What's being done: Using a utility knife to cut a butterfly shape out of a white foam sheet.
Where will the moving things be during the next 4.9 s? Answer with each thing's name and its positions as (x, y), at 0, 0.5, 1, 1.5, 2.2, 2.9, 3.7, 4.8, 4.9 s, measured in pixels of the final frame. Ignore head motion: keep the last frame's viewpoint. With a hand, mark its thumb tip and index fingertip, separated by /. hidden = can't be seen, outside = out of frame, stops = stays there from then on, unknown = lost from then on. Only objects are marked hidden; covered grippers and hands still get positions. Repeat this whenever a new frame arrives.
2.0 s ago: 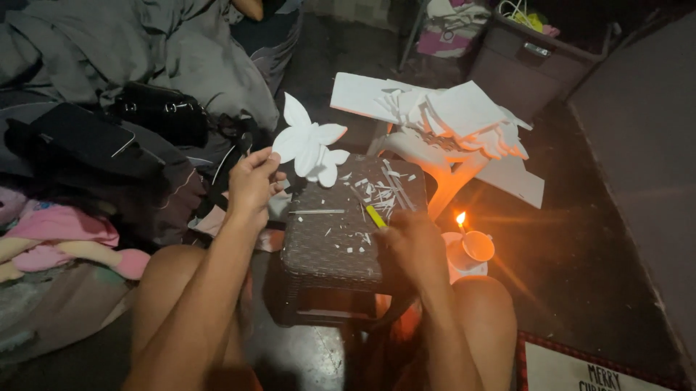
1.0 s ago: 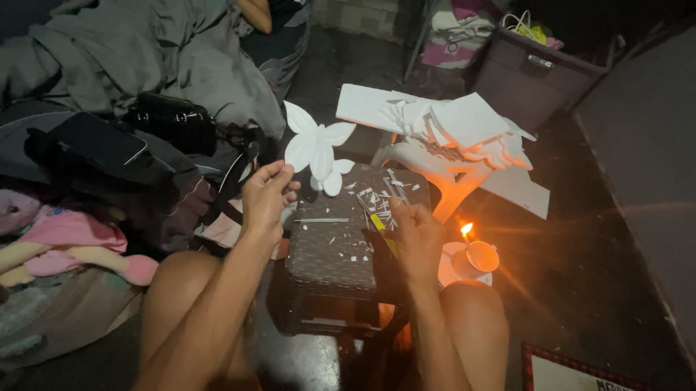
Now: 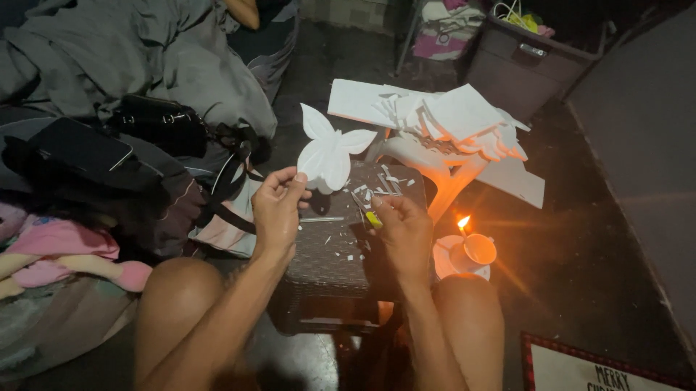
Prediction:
white foam butterfly: (329, 150) (333, 151) (355, 167) (411, 156) (405, 157) (334, 164) (325, 165) stops
two-piece white foam butterfly: (324, 173) (324, 173) (324, 173) (324, 173) (337, 166) (251, 134) (250, 130) (382, 191) (393, 185)
left hand: (303, 175)/(299, 172) (303, 177)/(300, 173) (325, 190)/(323, 188) (282, 144)/(279, 140) (330, 186)/(308, 177) (263, 151)/(252, 158) (272, 144)/(262, 153) (381, 216)/(370, 208) (370, 200)/(359, 194)
right hand: (371, 203)/(373, 203) (366, 213)/(366, 201) (358, 201)/(362, 194) (412, 186)/(411, 190) (406, 189)/(407, 192) (342, 182)/(343, 189) (377, 183)/(378, 174) (386, 205)/(389, 205) (400, 198)/(400, 202)

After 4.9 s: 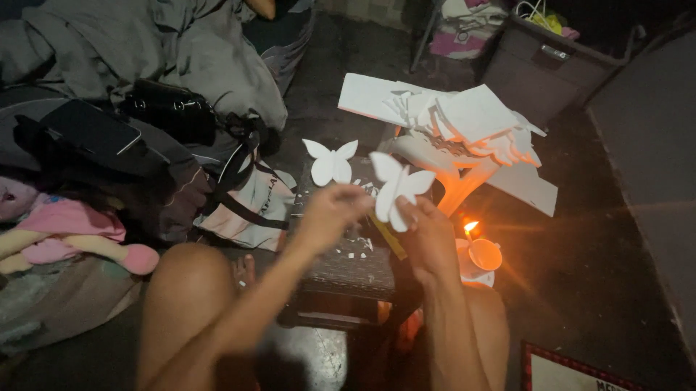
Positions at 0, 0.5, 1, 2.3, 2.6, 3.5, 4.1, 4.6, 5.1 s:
white foam butterfly: (331, 162) (327, 163) (318, 139) (307, 134) (345, 155) (329, 147) (323, 164) stops
two-piece white foam butterfly: (398, 188) (428, 181) (427, 181) (414, 187) (407, 180) (404, 183) (427, 181) (406, 180) (423, 178)
left hand: (374, 201)/(363, 193) (323, 182)/(300, 175) (316, 168)/(304, 160) (307, 160)/(295, 158) (340, 185)/(328, 176) (323, 173)/(315, 167) (305, 170)/(292, 154) (338, 190)/(345, 180) (346, 194)/(352, 191)
right hand: (405, 200)/(404, 204) (430, 185)/(432, 197) (432, 183)/(432, 194) (419, 194)/(421, 202) (409, 185)/(411, 193) (407, 192)/(405, 194) (427, 188)/(425, 192) (405, 190)/(407, 192) (427, 185)/(426, 189)

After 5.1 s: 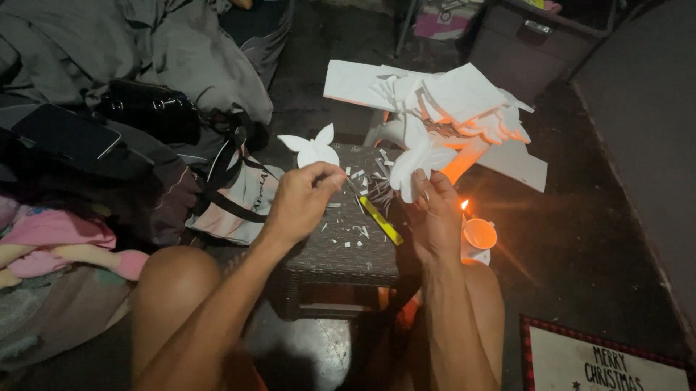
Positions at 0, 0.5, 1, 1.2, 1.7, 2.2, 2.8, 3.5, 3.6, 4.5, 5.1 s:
two-piece white foam butterfly: (419, 159) (427, 155) (413, 157) (390, 165) (385, 174) (363, 173) stops
left hand: (340, 180)/(346, 177) (350, 198)/(358, 187) (338, 189)/(351, 170) (351, 176)/(356, 183) (340, 174)/(343, 176) (345, 176)/(344, 174) (350, 184)/(344, 175) (349, 185)/(342, 174) (349, 185)/(343, 176) stops
right hand: (422, 167)/(421, 172) (433, 165)/(430, 169) (414, 170)/(415, 171) (393, 177)/(393, 177) (389, 180)/(392, 175) (370, 187)/(377, 181) (369, 190)/(374, 184) (366, 190)/(372, 184) stops

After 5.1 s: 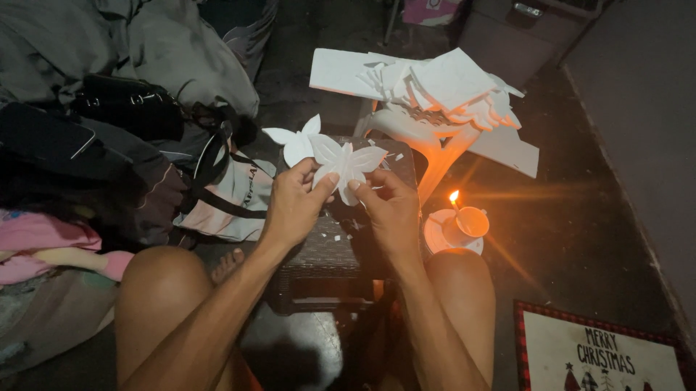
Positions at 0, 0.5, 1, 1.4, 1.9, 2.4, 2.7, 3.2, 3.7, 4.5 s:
two-piece white foam butterfly: (346, 165) (347, 165) (328, 160) (359, 167) (285, 125) (285, 127) (282, 125) (306, 124) (306, 132) (307, 132)
thin translucent glue stick: hidden hidden hidden hidden (307, 200) (307, 200) (299, 192) (476, 197) (469, 199) (470, 198)
left hand: (335, 178)/(334, 172) (338, 176)/(337, 174) (332, 171)/(331, 173) (352, 186)/(350, 177) (283, 138)/(284, 143) (281, 139)/(284, 143) (279, 139)/(281, 143) (303, 137)/(302, 143) (302, 145)/(302, 151) (305, 143)/(304, 150)
right hand: (350, 184)/(358, 177) (350, 182)/(358, 176) (376, 171)/(385, 167) (370, 173)/(373, 175) (440, 154)/(443, 166) (335, 205)/(327, 194) (315, 200)/(323, 197) (493, 201)/(493, 200) (481, 208)/(480, 203) (485, 208)/(481, 208)

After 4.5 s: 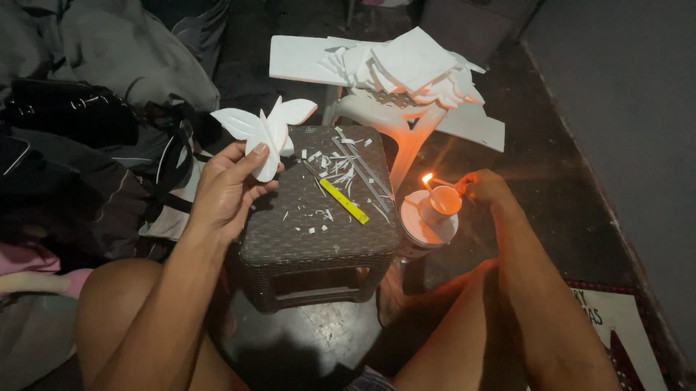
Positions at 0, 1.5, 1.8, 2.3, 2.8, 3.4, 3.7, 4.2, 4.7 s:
two-piece white foam butterfly: (264, 131) (269, 133) (278, 139) (278, 141) (279, 134) (288, 138) (277, 138) (288, 141) (289, 138)
thin translucent glue stick: (445, 182) (470, 147) (464, 116) (341, 156) (317, 156) (327, 163) (344, 148) (331, 162) (324, 170)
left hand: (263, 143)/(264, 151) (267, 144)/(268, 150) (263, 144)/(273, 151) (260, 145)/(276, 152) (264, 145)/(275, 153) (275, 148)/(288, 160) (276, 154)/(280, 164) (275, 149)/(291, 158) (275, 151)/(292, 158)
right hand: (460, 191)/(457, 191) (481, 151)/(477, 156) (472, 139)/(463, 133) (358, 168)/(344, 185) (343, 170)/(330, 163) (353, 166)/(338, 186) (376, 156)/(356, 179) (352, 169)/(343, 180) (342, 173)/(335, 177)

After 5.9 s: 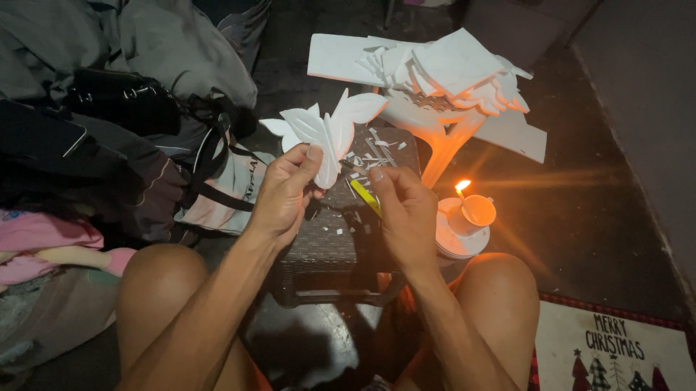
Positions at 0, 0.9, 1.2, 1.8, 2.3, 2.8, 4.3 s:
right hand: (378, 173)/(366, 175) (369, 178)/(369, 171) (367, 178)/(369, 169) (362, 182)/(368, 173) (361, 186)/(363, 178) (364, 186)/(363, 177) (380, 175)/(370, 185)

